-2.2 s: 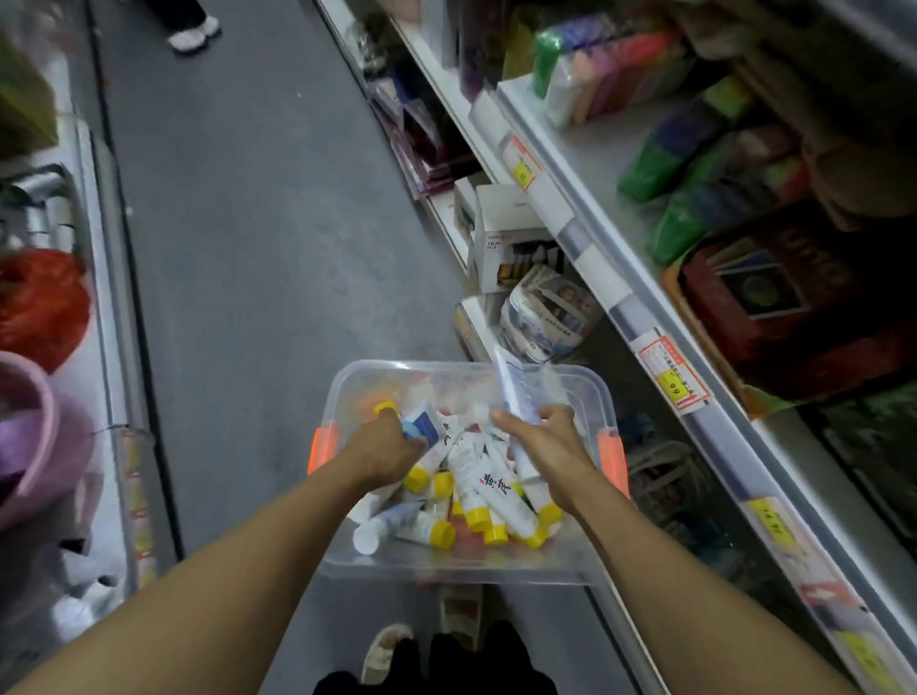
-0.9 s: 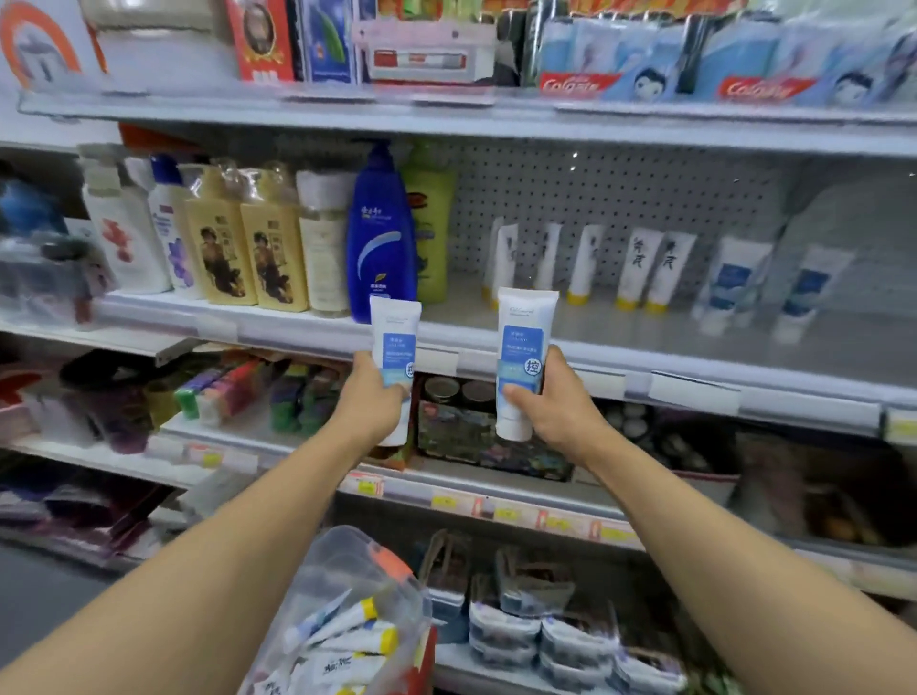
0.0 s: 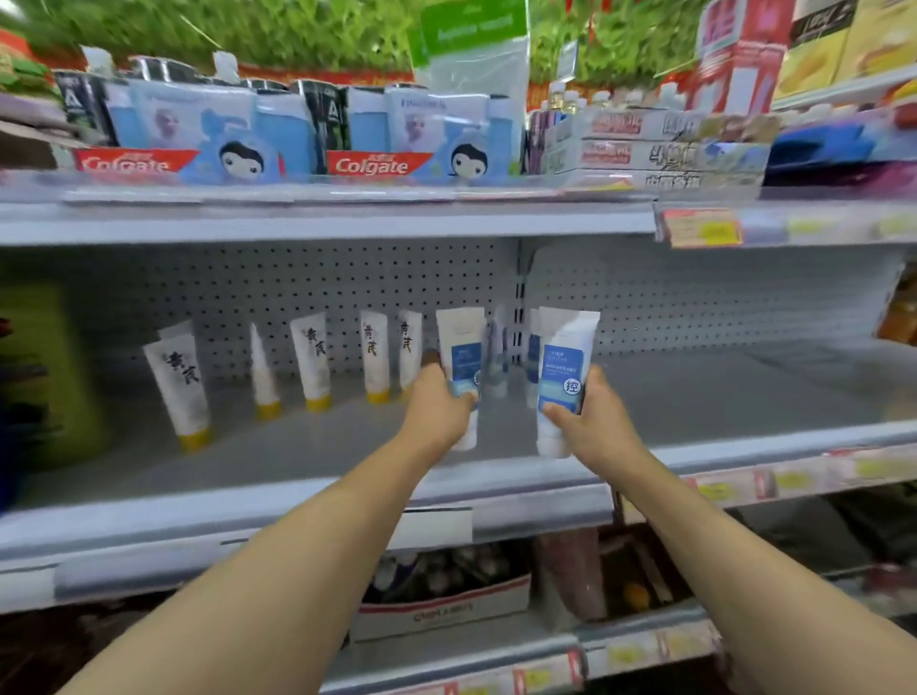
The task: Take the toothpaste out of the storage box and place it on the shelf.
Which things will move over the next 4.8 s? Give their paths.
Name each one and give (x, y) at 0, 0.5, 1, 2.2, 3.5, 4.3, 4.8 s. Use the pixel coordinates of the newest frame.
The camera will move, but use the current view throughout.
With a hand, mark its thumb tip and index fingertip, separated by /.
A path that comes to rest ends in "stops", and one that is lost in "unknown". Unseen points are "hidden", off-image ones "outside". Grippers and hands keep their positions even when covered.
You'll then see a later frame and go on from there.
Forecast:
white tube with blue label: (461, 373) (511, 357) (506, 355) (505, 364) stops
white tube with blue label: (563, 380) (576, 369) (560, 370) (543, 365) stops
left hand: (470, 391)/(457, 366) (515, 378)/(500, 353) (514, 377)/(492, 359) (434, 377)/(418, 371) outside outside outside
right hand: (544, 398)/(561, 380) (573, 393)/(575, 374) (548, 387)/(561, 365) (528, 409)/(560, 391) outside outside outside

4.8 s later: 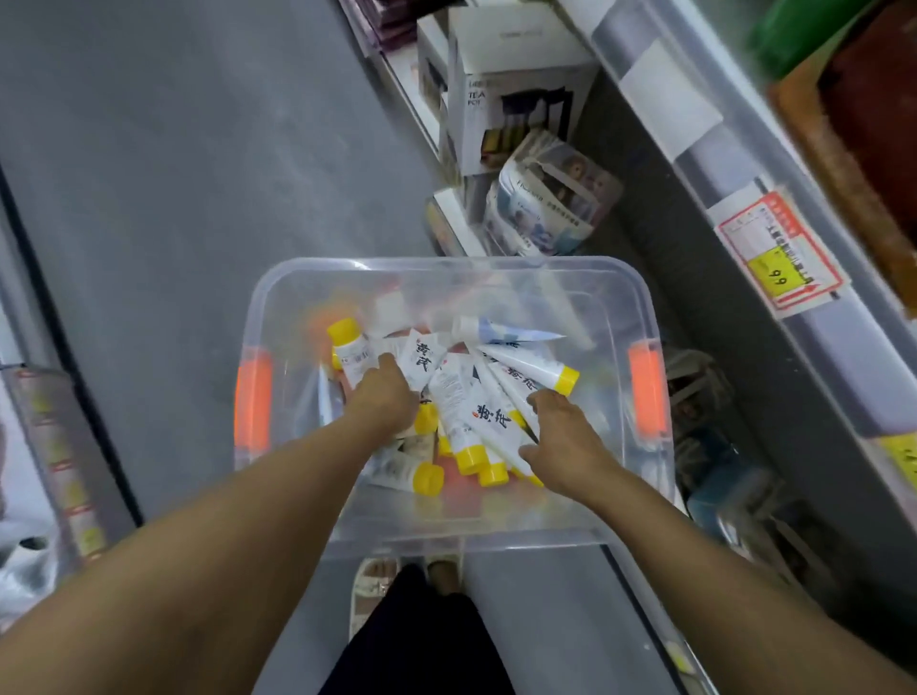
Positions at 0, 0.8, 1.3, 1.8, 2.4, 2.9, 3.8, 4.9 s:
white tube with yellow cap: (418, 373) (405, 356) (332, 270) hidden hidden hidden hidden hidden
white tube with yellow cap: (519, 393) (501, 414) (696, 369) hidden hidden hidden hidden hidden
left hand: (414, 390)/(392, 368) (405, 392)/(375, 346) (358, 301)/(358, 227) unknown
right hand: (521, 444)/(528, 399) (487, 440)/(514, 400) (594, 383)/(693, 316) unknown

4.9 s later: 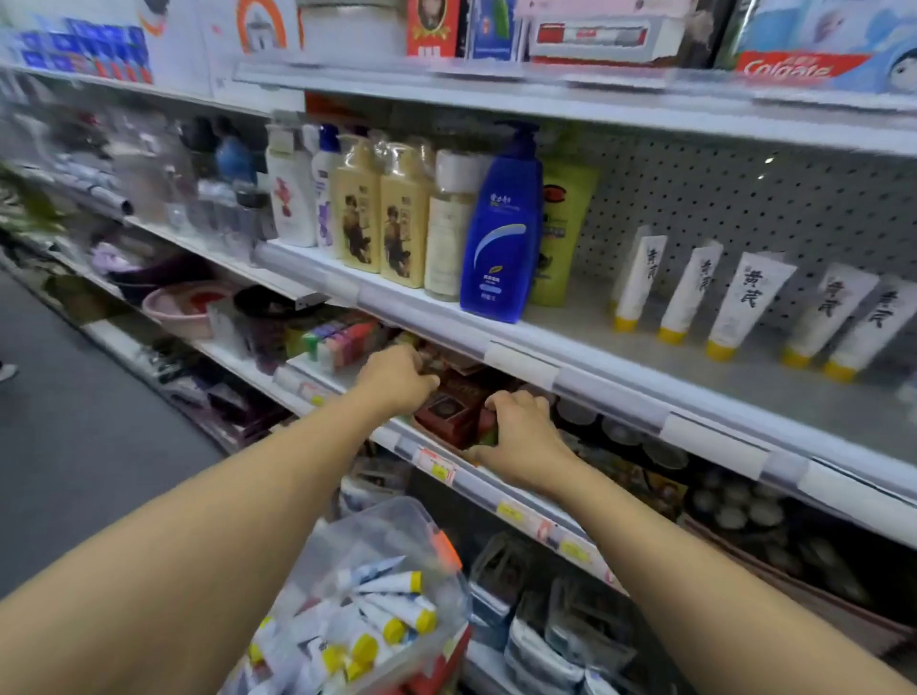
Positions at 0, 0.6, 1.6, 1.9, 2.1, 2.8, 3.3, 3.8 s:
white tube with yellow cap: hidden hidden hidden hidden (342, 621) (350, 615) (355, 623) (332, 583)
white tube with yellow cap: hidden hidden hidden hidden (363, 604) (412, 580) (416, 585) (397, 563)
left hand: (437, 376)/(416, 368) (256, 578)/(243, 579) (274, 637)/(266, 633) (274, 628)/(278, 609) (283, 617)/(290, 597) (380, 630)/(352, 629) (377, 633)/(355, 645) (327, 586)/(326, 577)
right hand: (466, 445)/(486, 401) (353, 577)/(374, 539) (336, 653)/(347, 603) (351, 643)/(350, 607) (365, 596)/(365, 593) (409, 583)/(413, 582) (415, 586)/(417, 587) (394, 573)/(395, 562)

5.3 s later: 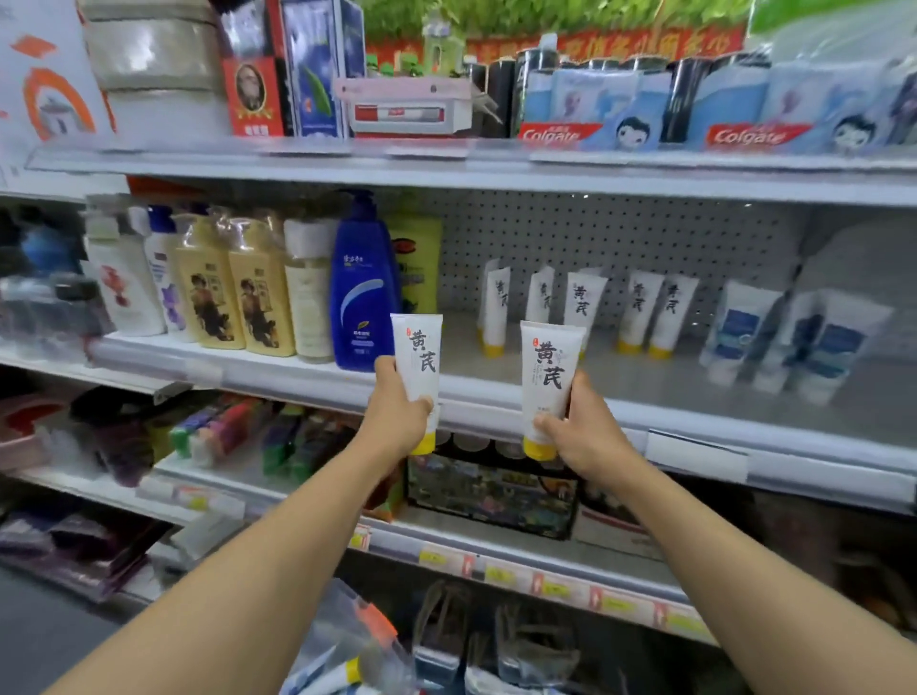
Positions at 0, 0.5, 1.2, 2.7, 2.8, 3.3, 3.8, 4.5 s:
white tube with yellow cap: (418, 378) (576, 329) (619, 315) (614, 322) stops
white tube with yellow cap: (547, 387) (691, 336) (669, 324) stops
white tube with yellow cap: hidden hidden hidden hidden hidden hidden (298, 694) outside
left hand: (422, 395)/(405, 362) (584, 342)/(566, 312) (626, 335)/(611, 310) (390, 427)/(364, 414) (340, 466)/(312, 452) (172, 689)/(151, 688) outside outside
right hand: (537, 411)/(548, 372) (674, 356)/(682, 339) (659, 346)/(672, 326) (426, 468)/(439, 412) (378, 504)/(394, 440) (257, 656)/(277, 580) (295, 673)/(298, 638) outside/(350, 682)

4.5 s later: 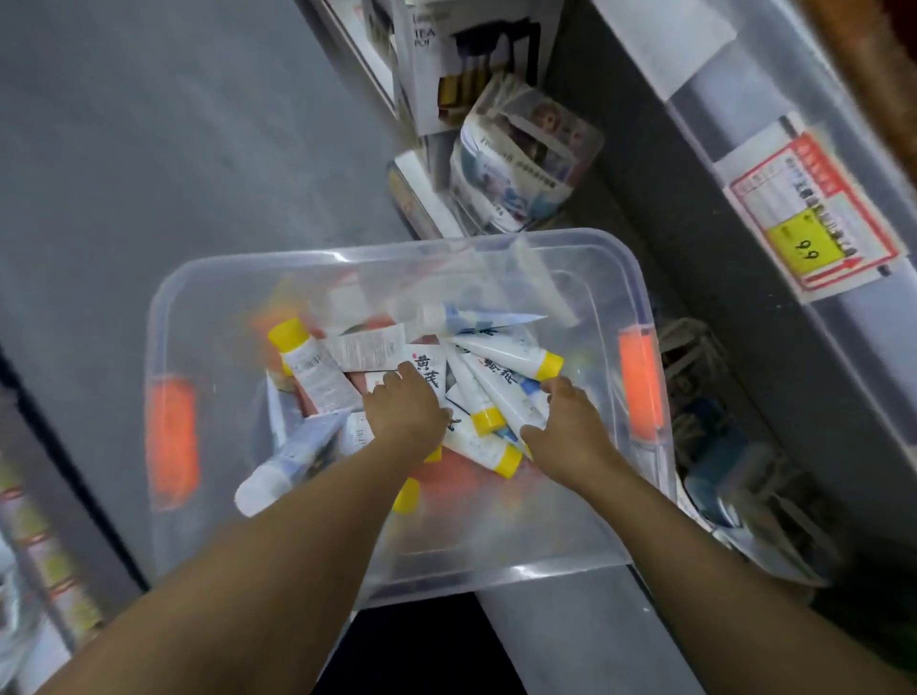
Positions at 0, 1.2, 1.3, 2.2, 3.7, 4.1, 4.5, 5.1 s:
white tube with yellow cap: (424, 384) (332, 370) (306, 360) hidden hidden hidden hidden hidden
white tube with yellow cap: (509, 398) (509, 386) (527, 387) hidden hidden hidden hidden hidden
left hand: (450, 408)/(404, 374) (340, 348)/(332, 350) (310, 363)/(321, 344) unknown
right hand: (525, 426)/(541, 389) (471, 436)/(511, 385) (477, 455)/(526, 388) unknown

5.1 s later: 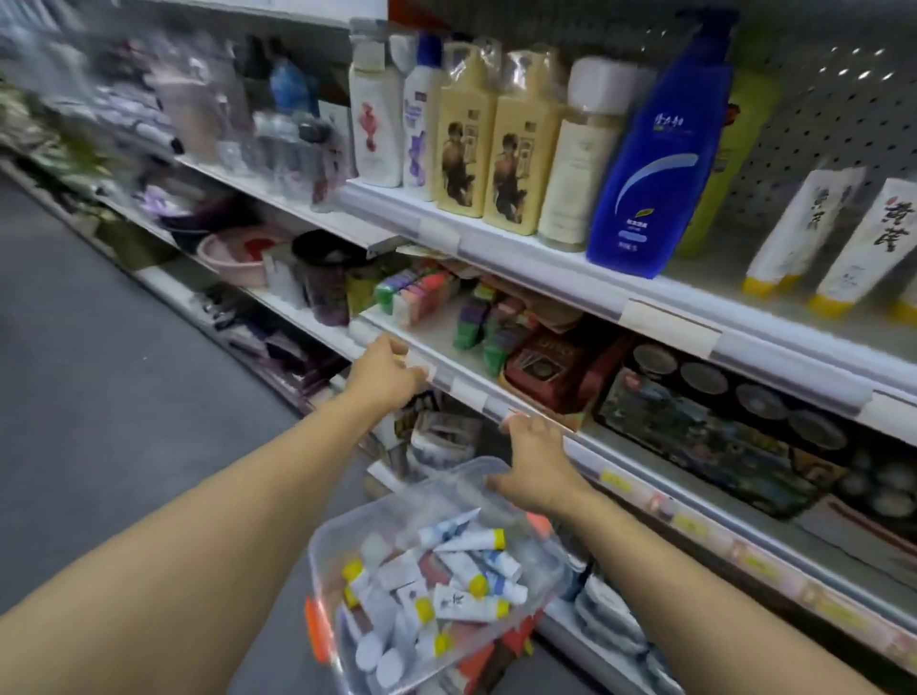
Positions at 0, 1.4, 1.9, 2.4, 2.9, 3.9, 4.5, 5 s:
white tube with yellow cap: (463, 569) (463, 569) (463, 569) (458, 560) (440, 555) (507, 354) (805, 299) outside
white tube with yellow cap: (473, 542) (463, 538) (487, 540) (503, 541) (494, 526) (661, 384) outside outside
left hand: (425, 364)/(406, 348) (427, 563)/(412, 555) (453, 565)/(437, 559) (475, 561)/(446, 563) (452, 568)/(429, 556) (522, 380)/(498, 342) (813, 335)/(781, 277) outside
right hand: (480, 475)/(501, 424) (482, 544)/(478, 529) (493, 564)/(505, 542) (502, 566)/(515, 545) (494, 551)/(505, 531) (626, 413)/(671, 383) outside outside

